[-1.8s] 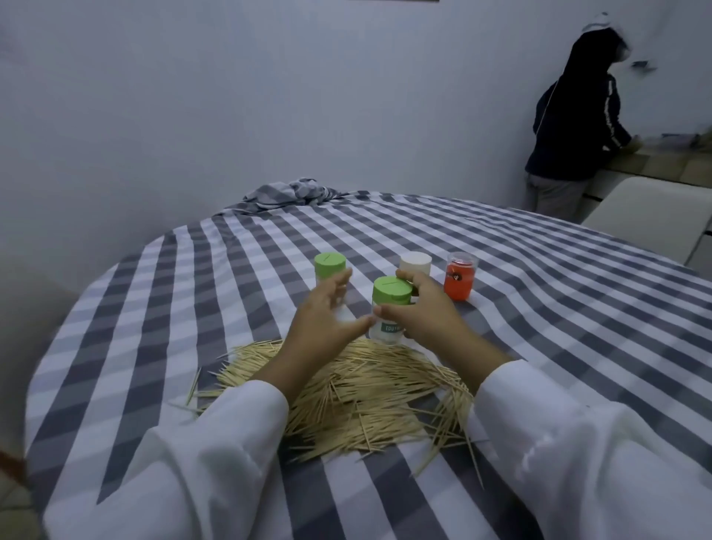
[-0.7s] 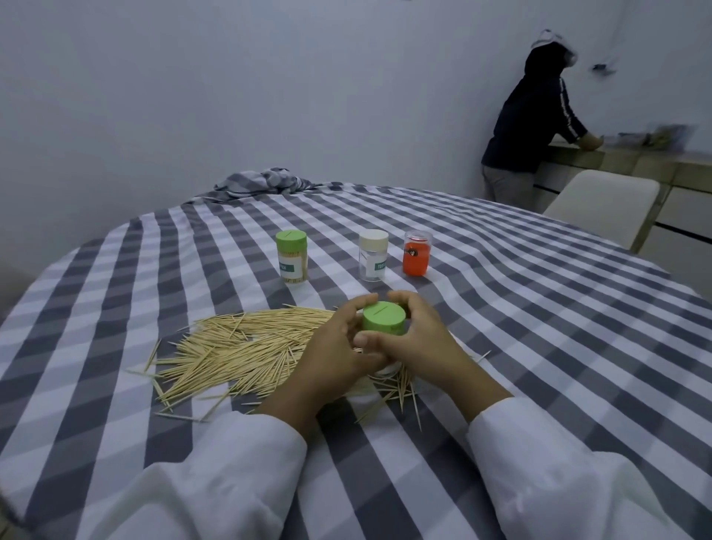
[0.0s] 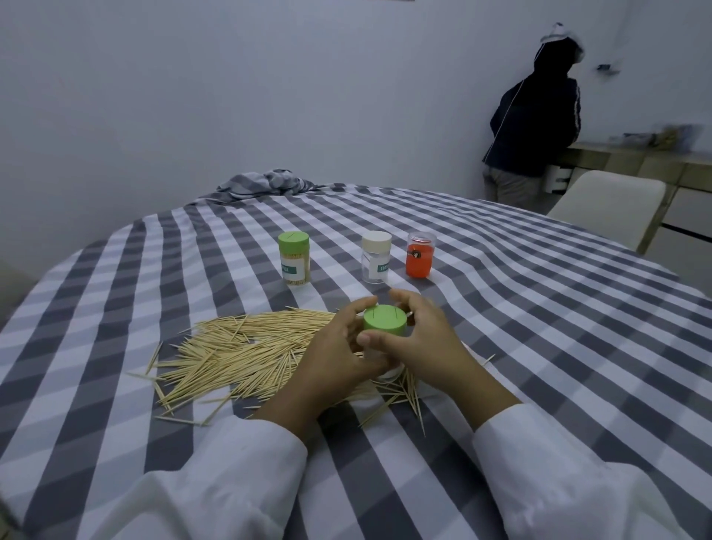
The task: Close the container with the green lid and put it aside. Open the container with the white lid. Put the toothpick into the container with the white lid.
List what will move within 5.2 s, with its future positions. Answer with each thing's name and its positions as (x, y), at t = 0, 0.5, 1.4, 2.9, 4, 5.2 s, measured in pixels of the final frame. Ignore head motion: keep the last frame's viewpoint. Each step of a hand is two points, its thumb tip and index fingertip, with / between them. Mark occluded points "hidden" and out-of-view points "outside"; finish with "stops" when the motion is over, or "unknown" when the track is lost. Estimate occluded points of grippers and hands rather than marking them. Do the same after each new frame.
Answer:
clear plastic toothpick container: (384, 355) (383, 345) (364, 333) (356, 341) (367, 345) (362, 340)
green screw lid: (385, 320) (440, 306) (475, 331) stops
few wooden toothpicks: hidden hidden hidden (407, 339) (376, 334) hidden
left hand: (393, 364)/(377, 299) (397, 365)/(376, 305) (380, 343)/(356, 290) (374, 353)/(352, 299) (382, 356)/(362, 299) (377, 356)/(357, 302)
right hand: (363, 331)/(386, 281) (427, 314)/(431, 269) (444, 351)/(444, 361) (421, 349)/(414, 335) (381, 310)/(370, 294) (433, 350)/(418, 351)

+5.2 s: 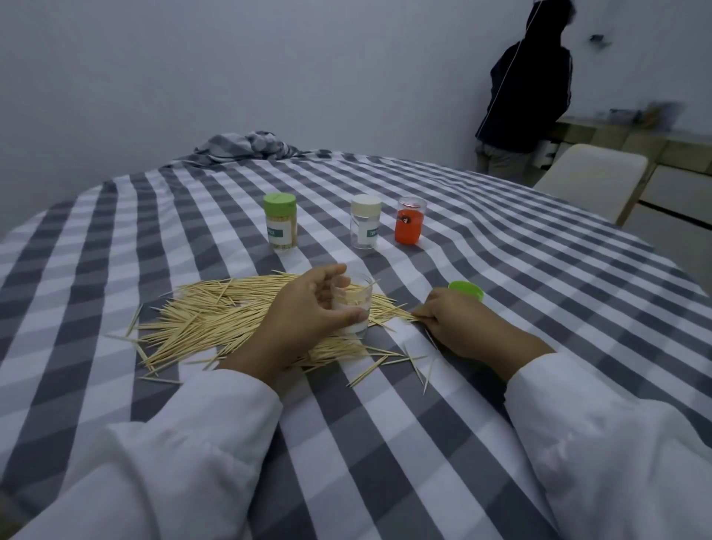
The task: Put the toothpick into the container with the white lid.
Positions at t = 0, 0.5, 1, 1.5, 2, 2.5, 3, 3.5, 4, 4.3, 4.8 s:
bunch of wooden toothpicks: hidden hidden hidden (387, 310) (373, 307) (369, 304) (377, 302) (390, 259) (403, 250) (405, 233) (357, 286)
left hand: (367, 317)/(347, 265) (363, 313)/(342, 261) (361, 313)/(340, 261) (362, 312)/(339, 260) (359, 310)/(337, 258) (359, 309)/(337, 258) (358, 306)/(336, 256) (364, 312)/(340, 261) (371, 315)/(347, 262) stops
right hand: (422, 313)/(407, 315) (429, 338)/(401, 333) (399, 322)/(398, 321) (432, 347)/(437, 354) (378, 322)/(368, 269) (373, 309)/(367, 280) (395, 300)/(386, 298) (395, 267)/(387, 277) (399, 244)/(385, 240) (400, 224)/(388, 220) (372, 250)/(355, 245)

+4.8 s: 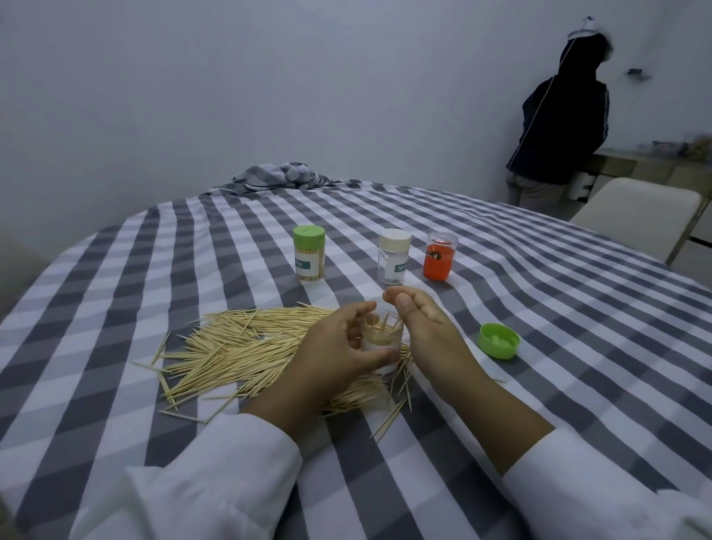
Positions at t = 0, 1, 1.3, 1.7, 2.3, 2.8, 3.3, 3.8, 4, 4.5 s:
clear plastic toothpick container: (382, 344) (371, 339) (370, 340) (368, 340) (368, 339) (368, 339) (374, 343) (378, 343) (378, 342) (363, 337)
small bunch of wooden toothpicks: hidden hidden hidden (399, 350) (398, 353) (407, 352) (432, 308) (397, 310) (382, 330) hidden
left hand: (399, 356)/(376, 297) (387, 355)/(369, 297) (387, 354)/(367, 295) (385, 352)/(367, 295) (386, 351)/(366, 293) (384, 350)/(365, 294) (390, 353)/(368, 296) (394, 356)/(371, 298) (395, 356)/(372, 298) (379, 347)/(359, 292)
right hand: (400, 289)/(383, 283) (427, 337)/(411, 319) (392, 338)/(412, 330) (408, 349)/(392, 337) (401, 356)/(403, 348) (430, 347)/(419, 341) (426, 301)/(414, 308) (398, 293)/(380, 287) (401, 292)/(388, 276) (438, 353)/(422, 355)

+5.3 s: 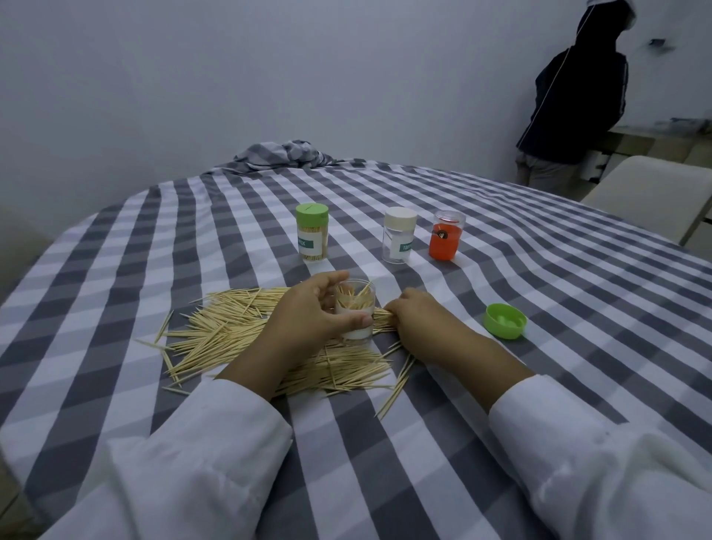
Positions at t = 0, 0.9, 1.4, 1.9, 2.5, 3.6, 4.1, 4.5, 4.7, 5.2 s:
clear plastic toothpick container: (355, 311) (362, 312) (378, 320) (376, 319) (360, 312) (365, 314) (376, 319) stops
bunch of wooden toothpicks: (385, 320) (415, 282) (439, 243) (386, 290) hidden hidden hidden hidden hidden hidden
bunch of wooden toothpicks: hidden hidden hidden hidden (401, 324) (425, 282) (406, 268) (376, 298) hidden hidden
single wooden toothpick: hidden hidden hidden hidden hidden hidden hidden hidden (375, 284) (412, 266)
left hand: (372, 317)/(350, 264) (380, 322)/(358, 268) (394, 334)/(372, 274) (394, 333)/(372, 275) (378, 322)/(356, 268) (382, 324)/(361, 268) (393, 337)/(371, 277) (390, 333)/(371, 276) (390, 325)/(370, 275) (390, 331)/(369, 272)
right hand: (393, 328)/(382, 311) (414, 290)/(403, 294) (433, 233)/(420, 227) (392, 254)/(380, 253) (399, 340)/(383, 287) (421, 275)/(408, 279) (408, 249)/(394, 248) (388, 268)/(374, 258) (371, 285)/(371, 264) (430, 245)/(422, 243)

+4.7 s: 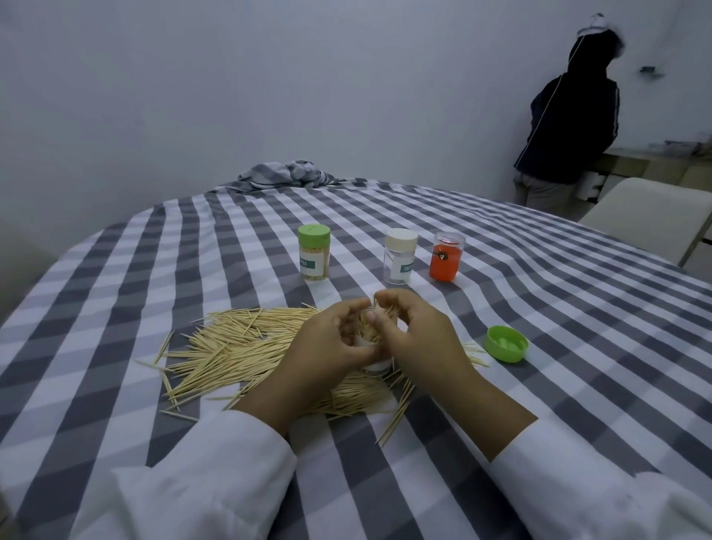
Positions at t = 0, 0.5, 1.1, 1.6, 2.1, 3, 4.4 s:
clear plastic toothpick container: (375, 342) (374, 341) (374, 341) (369, 338) (361, 333) stops
single wooden toothpick: (376, 306) (413, 289) hidden hidden hidden hidden hidden
bunch of wooden toothpicks: hidden hidden hidden (412, 365) (405, 367) (424, 360) (406, 339)
left hand: (391, 348)/(371, 297) (391, 354)/(370, 293) (388, 352)/(373, 298) (386, 350)/(366, 293) (378, 342)/(355, 288) stops
right hand: (372, 308)/(372, 286) (430, 269)/(423, 266) (377, 295)/(370, 283) (446, 355)/(433, 349) (415, 381)/(397, 344) (437, 394)/(433, 346) (429, 345)/(421, 339)

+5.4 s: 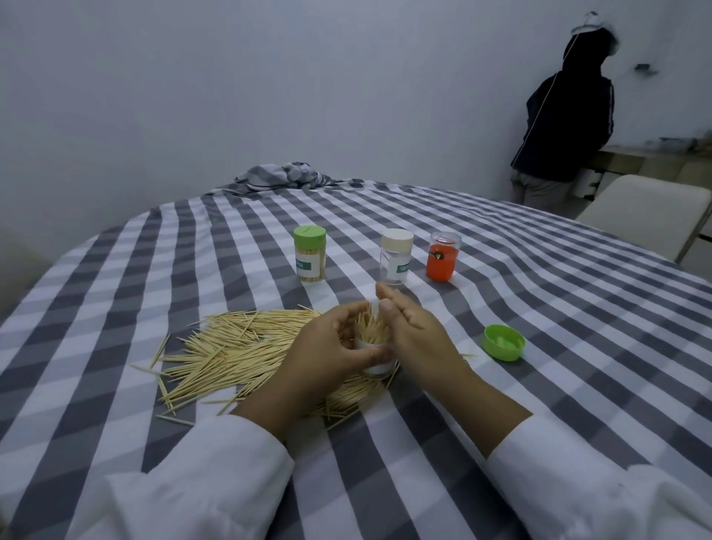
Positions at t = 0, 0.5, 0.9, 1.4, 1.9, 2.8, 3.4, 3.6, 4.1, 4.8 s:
clear plastic toothpick container: (374, 344) (358, 335) (346, 328) (347, 331) (348, 330) (350, 331) (350, 331) (349, 331) (349, 331) (357, 335)
bunch of wooden toothpicks: (373, 323) (358, 316) hidden hidden hidden hidden hidden hidden hidden hidden
bunch of wooden toothpicks: hidden hidden hidden hidden (393, 361) (412, 361) (412, 361) (400, 360) (383, 353) (409, 315)
left hand: (394, 355)/(375, 302) (376, 344)/(352, 293) (365, 336)/(338, 289) (365, 338)/(338, 288) (365, 337)/(338, 287) (367, 337)/(339, 288) (367, 339)/(340, 289) (366, 338)/(341, 287) (367, 340)/(338, 288) (377, 343)/(349, 290)
right hand: (381, 294)/(372, 276) (442, 362)/(430, 350) (391, 332)/(383, 304) (376, 347)/(367, 334) (413, 357)/(398, 344) (459, 385)/(450, 334) (439, 404)/(431, 356) (404, 375)/(403, 356) (387, 362)/(375, 342) (414, 326)/(400, 329)

